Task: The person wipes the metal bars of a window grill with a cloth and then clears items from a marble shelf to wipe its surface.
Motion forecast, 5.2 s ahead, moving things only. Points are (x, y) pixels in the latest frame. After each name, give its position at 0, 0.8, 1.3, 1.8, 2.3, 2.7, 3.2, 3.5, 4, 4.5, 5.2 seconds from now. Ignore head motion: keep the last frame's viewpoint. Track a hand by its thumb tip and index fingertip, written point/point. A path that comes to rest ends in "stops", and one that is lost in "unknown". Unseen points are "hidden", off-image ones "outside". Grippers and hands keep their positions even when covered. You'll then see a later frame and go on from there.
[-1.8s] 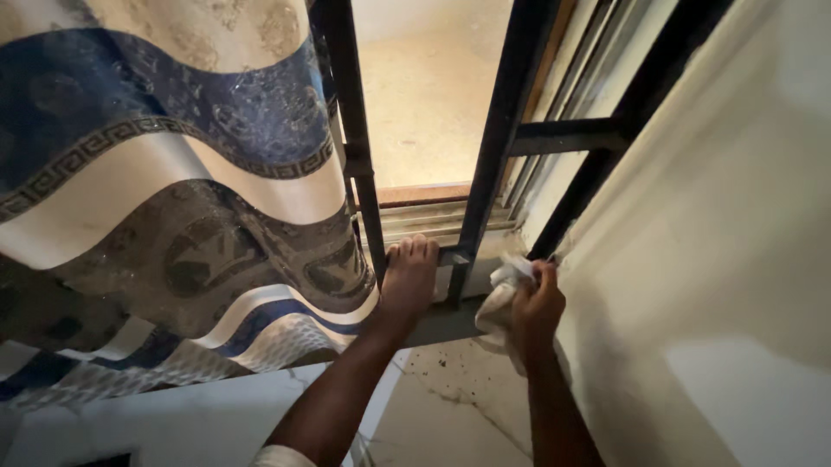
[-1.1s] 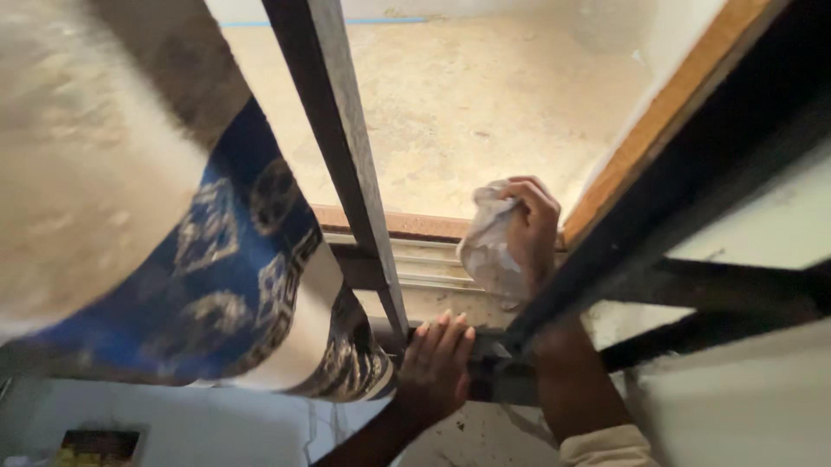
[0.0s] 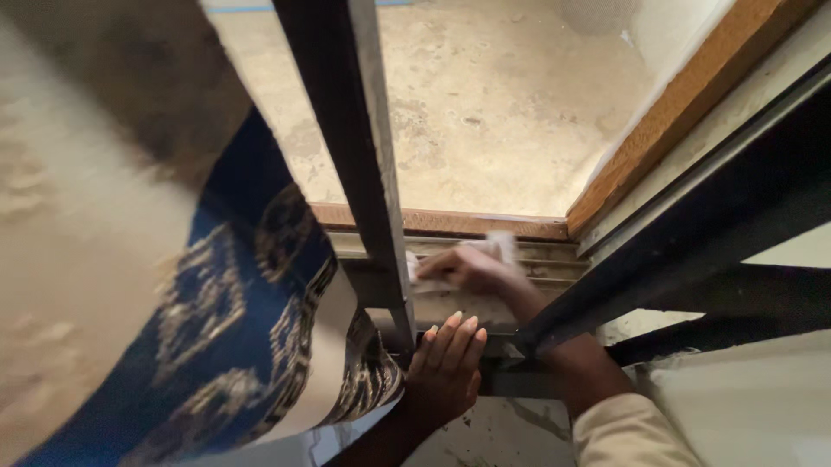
white cleaning cloth: (483, 254) (464, 242) (482, 252) (483, 254) (493, 257) (574, 378) (544, 343) (496, 280) (510, 270) (528, 237) (491, 457)
blue, cream and brown patterned curtain: (169, 253) (169, 253) (169, 253) (169, 253) (169, 253) (169, 253) (169, 253) (169, 253) (169, 253) (169, 253) (93, 284)
left hand: (470, 364)/(480, 330) (471, 362)/(478, 328) (462, 361)/(472, 325) (464, 368)/(474, 326) (463, 368)/(480, 324) (461, 362)/(480, 322) (462, 366)/(480, 327) (457, 365)/(476, 326) (457, 364)/(477, 323) (456, 363)/(477, 327) (393, 384)/(397, 357)
right hand: (440, 277)/(422, 272) (442, 262)/(432, 255) (496, 251)/(541, 244) (482, 254)/(504, 245) (525, 233)/(536, 232) (582, 407)/(587, 405) (580, 322)/(589, 321) (505, 268)/(522, 261) (535, 238)/(546, 239) (544, 260)/(553, 254) (530, 435)/(522, 427)

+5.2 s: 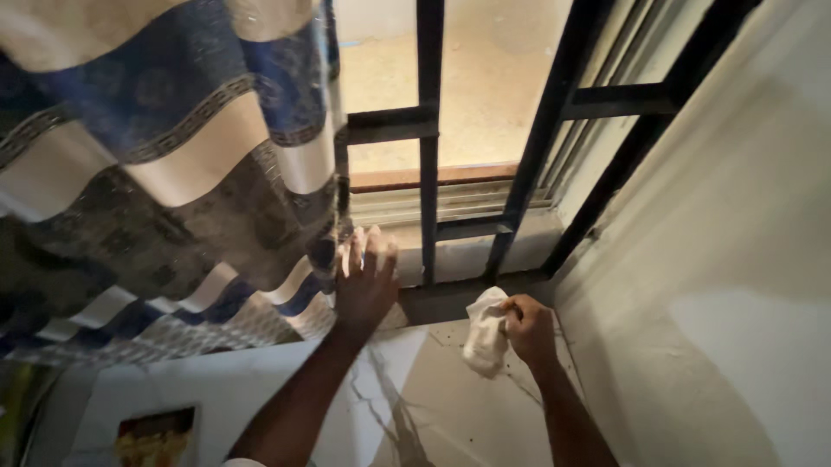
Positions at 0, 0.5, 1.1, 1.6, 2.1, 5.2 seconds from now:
white cleaning cloth: (486, 332) (393, 298) (399, 258) (402, 234) (388, 238) (410, 239)
blue, cream and brown patterned curtain: (175, 182) (107, 214) (148, 201) (80, 208) (11, 263) hidden
left hand: (393, 271)/(391, 241) (349, 266)/(332, 242) (359, 251)/(371, 213) (317, 260)/(271, 233) outside unknown
right hand: (513, 307)/(506, 304) (410, 284)/(401, 267) (358, 277)/(345, 246) (379, 247)/(388, 241) (383, 245)/(387, 241) (450, 243)/(431, 238)

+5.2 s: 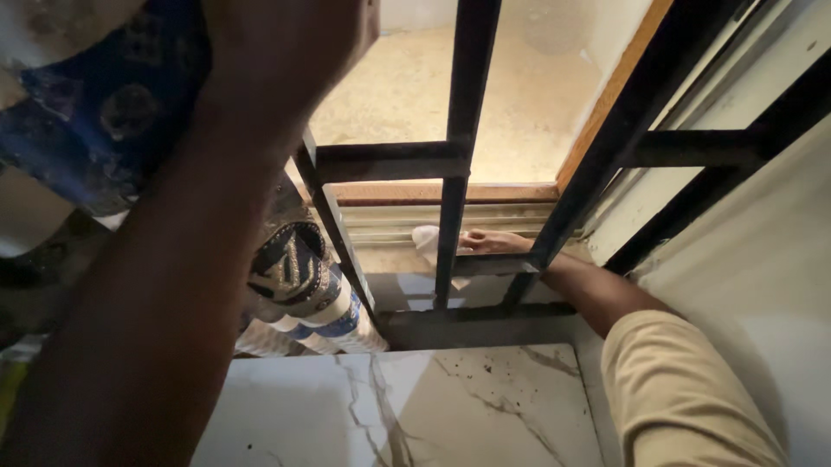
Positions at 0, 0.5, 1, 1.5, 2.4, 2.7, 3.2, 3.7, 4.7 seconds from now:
white cleaning cloth: (435, 246) (471, 232) (547, 266) (594, 243) (580, 278) (551, 297) (529, 302) (546, 287) (542, 289)
blue, cream and brown patterned curtain: hidden hidden hidden (253, 184) (255, 216) stops
right hand: (477, 254)/(458, 248) (518, 274)/(511, 268) (534, 276)/(534, 277) (567, 248)/(571, 237) (570, 290)/(570, 273) (557, 307)/(558, 301) (534, 304)/(543, 288) (538, 305)/(540, 281) (541, 298)/(539, 282)

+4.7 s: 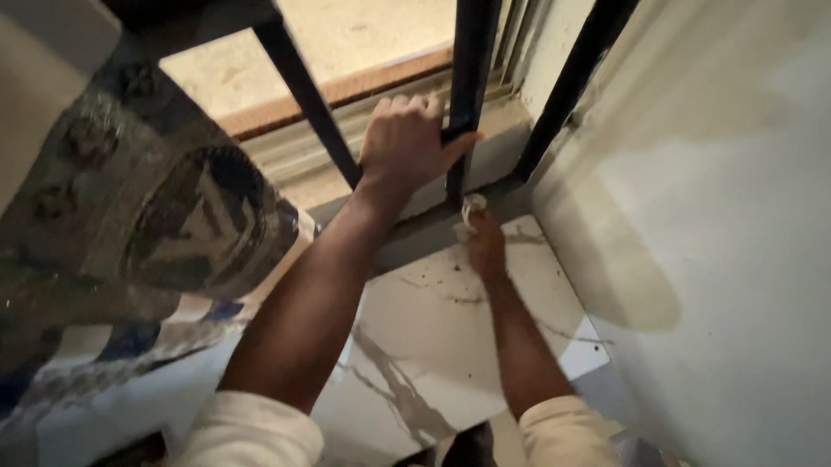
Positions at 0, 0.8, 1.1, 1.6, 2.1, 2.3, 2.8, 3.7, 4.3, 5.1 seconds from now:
white cleaning cloth: (471, 214) (404, 233) (423, 224) (399, 232) (413, 223) (434, 224) (492, 181) (391, 243) (401, 321) (293, 347)
blue, cream and brown patterned curtain: (130, 221) (130, 221) (130, 221) (130, 221) (130, 221) (130, 221) (130, 221) (130, 221) (130, 221) outside
left hand: (479, 141)/(426, 106) (475, 133)/(428, 108) (471, 130)/(430, 105) (460, 128)/(422, 125) (463, 127)/(420, 119) (458, 141)/(413, 120) (457, 143)/(413, 128) (455, 147)/(413, 117) (394, 235)/(421, 204) (275, 318)/(270, 320)
right hand: (473, 223)/(467, 209) (411, 253)/(406, 239) (424, 254)/(423, 239) (410, 257)/(403, 238) (415, 255)/(406, 233) (443, 243)/(442, 224) (491, 201)/(500, 183) (400, 254)/(403, 242) (410, 322)/(416, 319) (306, 358)/(299, 339)

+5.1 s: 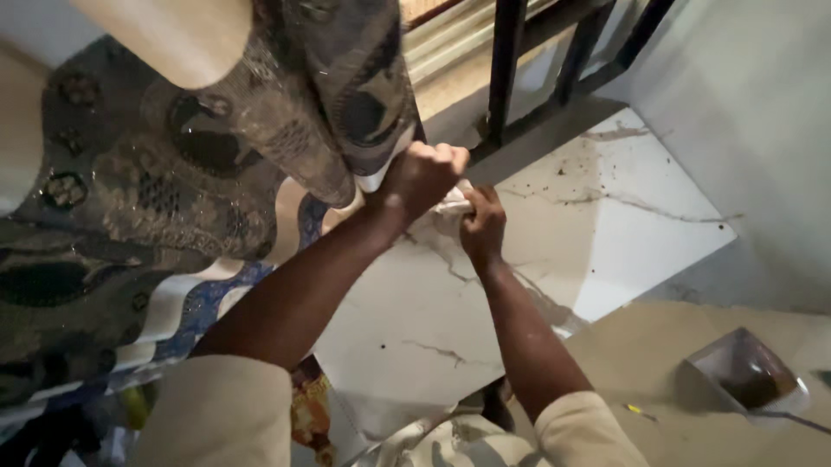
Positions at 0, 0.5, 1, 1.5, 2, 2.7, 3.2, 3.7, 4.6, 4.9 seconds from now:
white cleaning cloth: (454, 198) (423, 223) (415, 203) (500, 166) (515, 141) (465, 247) (637, 193) (564, 277) (707, 170) (759, 222)
blue, cream and brown patterned curtain: (182, 169) (189, 212) (202, 225) (226, 195) (229, 199) (252, 177) (281, 210) (281, 199) (327, 148) (382, 102)
left hand: (445, 163)/(442, 164) (410, 175)/(407, 168) (387, 202)/(388, 188) (418, 181)/(423, 156) (415, 200)/(401, 174) (426, 185)/(410, 154) (446, 181)/(440, 153) (471, 166)/(425, 134) (482, 139)/(430, 130) (534, 151)/(523, 106)
right hand: (467, 208)/(459, 190) (430, 218)/(412, 204) (434, 217)/(415, 199) (499, 181)/(497, 173) (516, 158)/(513, 134) (455, 247)/(448, 228) (613, 208)/(611, 196) (522, 297)/(510, 268) (639, 166)/(676, 138) (724, 225)/(758, 207)

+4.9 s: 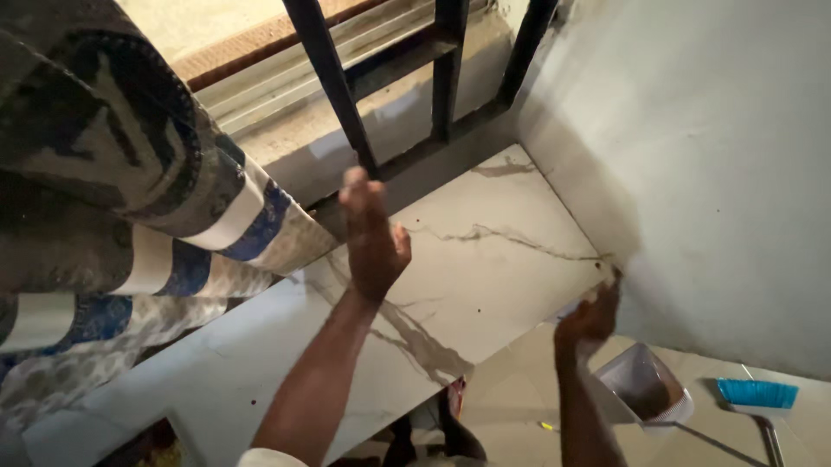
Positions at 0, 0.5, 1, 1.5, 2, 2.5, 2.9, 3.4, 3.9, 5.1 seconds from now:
white cleaning cloth: (600, 285) (540, 179) (591, 296) (537, 169) (600, 302) (423, 292) (556, 396) (419, 382) (475, 417) (400, 404)
booklet with orange and brown cover: (145, 449) (145, 449) (145, 449) (145, 449) (145, 449) (145, 449) (145, 449) (145, 449) (145, 449) outside
left hand: (394, 224)/(371, 186) (390, 177)/(408, 135) (404, 187)/(405, 137) (422, 203)/(410, 133) (416, 203)/(428, 150) (395, 328)/(388, 283) (383, 385)/(375, 349) (330, 425)/(313, 403) (441, 445)/(420, 409) outside
right hand: (574, 288)/(598, 272) (478, 199)/(497, 159) (581, 298)/(594, 277) (485, 194)/(504, 161) (583, 309)/(590, 289) (393, 316)/(405, 279) (557, 378)/(557, 364) (408, 417)/(406, 391) (504, 402)/(491, 392) (414, 389)/(388, 381)

